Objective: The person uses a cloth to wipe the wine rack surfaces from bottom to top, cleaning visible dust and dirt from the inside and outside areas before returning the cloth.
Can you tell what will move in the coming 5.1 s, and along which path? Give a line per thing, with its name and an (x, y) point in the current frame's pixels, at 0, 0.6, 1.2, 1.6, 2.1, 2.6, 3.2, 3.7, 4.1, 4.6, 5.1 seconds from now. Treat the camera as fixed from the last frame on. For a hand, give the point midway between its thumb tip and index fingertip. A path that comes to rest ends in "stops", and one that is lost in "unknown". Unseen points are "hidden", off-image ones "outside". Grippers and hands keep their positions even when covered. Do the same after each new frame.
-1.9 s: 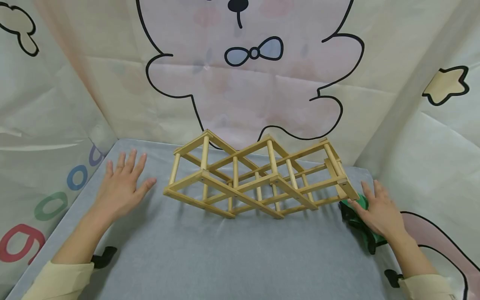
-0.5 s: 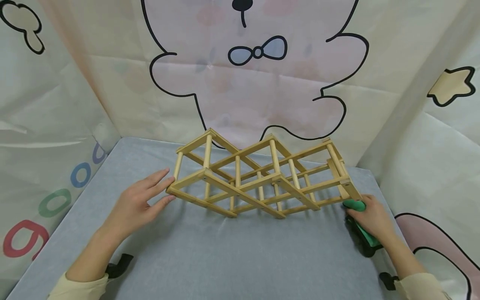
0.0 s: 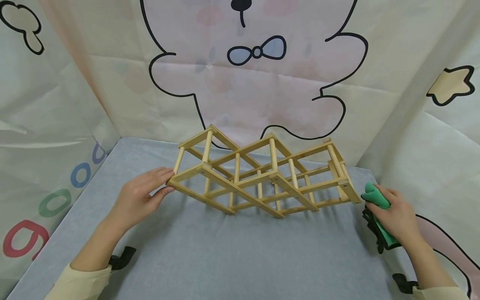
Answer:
green cleaning cloth: (381, 216) (389, 207) (370, 220) (330, 228) (307, 232) (302, 231) (298, 229) (287, 222) (279, 221) (275, 220) (265, 220)
right hand: (377, 193) (389, 184) (368, 210) (326, 232) (293, 238) (286, 235) (278, 227) (267, 222) (260, 223) (255, 223) (247, 222)

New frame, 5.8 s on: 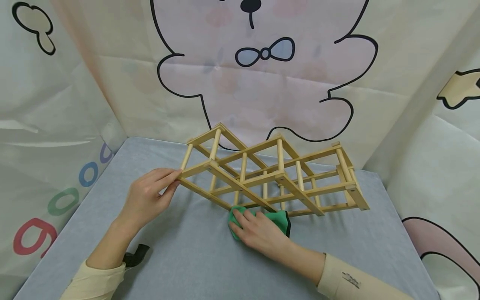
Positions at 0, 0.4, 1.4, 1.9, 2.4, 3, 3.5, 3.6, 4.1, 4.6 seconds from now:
green cleaning cloth: (259, 223) (245, 218) (240, 209) (251, 208) (259, 208) (271, 213) (287, 222) (290, 221) (302, 212) (312, 219)
right hand: (239, 227) (225, 222) (220, 210) (230, 212) (241, 212) (253, 214) (267, 224) (272, 222) (286, 214) (297, 221)

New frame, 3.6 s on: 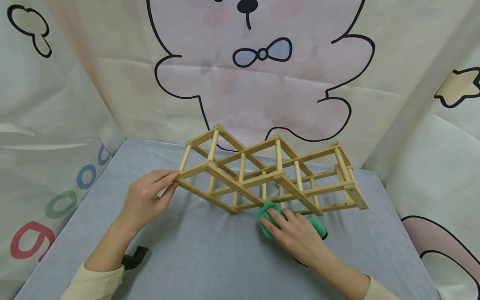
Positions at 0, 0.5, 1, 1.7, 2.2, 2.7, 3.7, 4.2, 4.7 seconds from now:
green cleaning cloth: (289, 222) (300, 212) (310, 219) (328, 231) (337, 235) (349, 232) (369, 227) (370, 219) (363, 209)
right hand: (271, 223) (285, 214) (295, 221) (310, 233) (321, 236) (332, 234) (356, 226) (356, 217) (352, 208)

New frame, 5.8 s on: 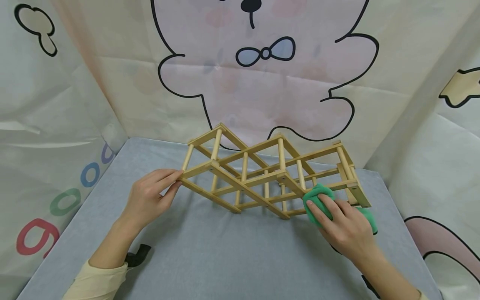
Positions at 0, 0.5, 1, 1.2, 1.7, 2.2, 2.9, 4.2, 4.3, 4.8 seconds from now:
green cleaning cloth: (332, 210) (324, 210) (314, 201) (311, 197) (297, 195) (285, 197) (262, 197) (215, 191) (216, 191) (236, 193)
right hand: (318, 211) (309, 211) (300, 201) (296, 198) (280, 193) (264, 195) (243, 194) (190, 190) (192, 189) (211, 192)

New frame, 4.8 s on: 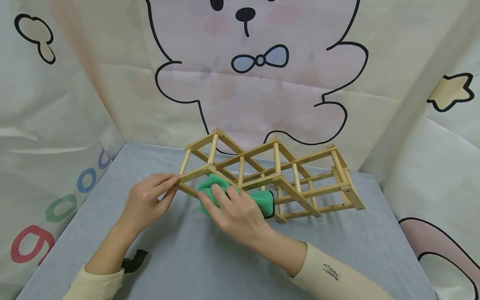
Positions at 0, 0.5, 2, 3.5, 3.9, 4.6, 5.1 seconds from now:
green cleaning cloth: (233, 196) (258, 204) (296, 203) (344, 208) (376, 191) (375, 153) (358, 164)
right hand: (208, 195) (239, 200) (280, 201) (333, 204) (373, 190) (373, 149) (350, 161)

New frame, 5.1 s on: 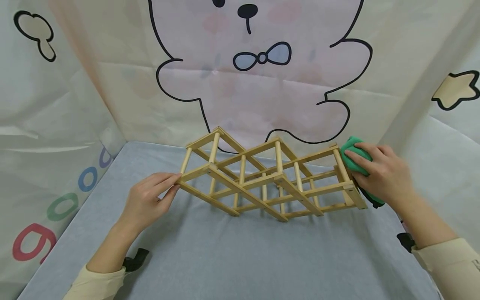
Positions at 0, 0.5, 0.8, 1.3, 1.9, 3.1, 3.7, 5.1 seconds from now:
green cleaning cloth: (361, 163) (368, 169) (371, 172) (365, 164) (366, 130) (313, 147) (318, 152) (295, 128)
right hand: (353, 161) (352, 168) (355, 171) (352, 163) (361, 132) (294, 155) (297, 162) (289, 128)

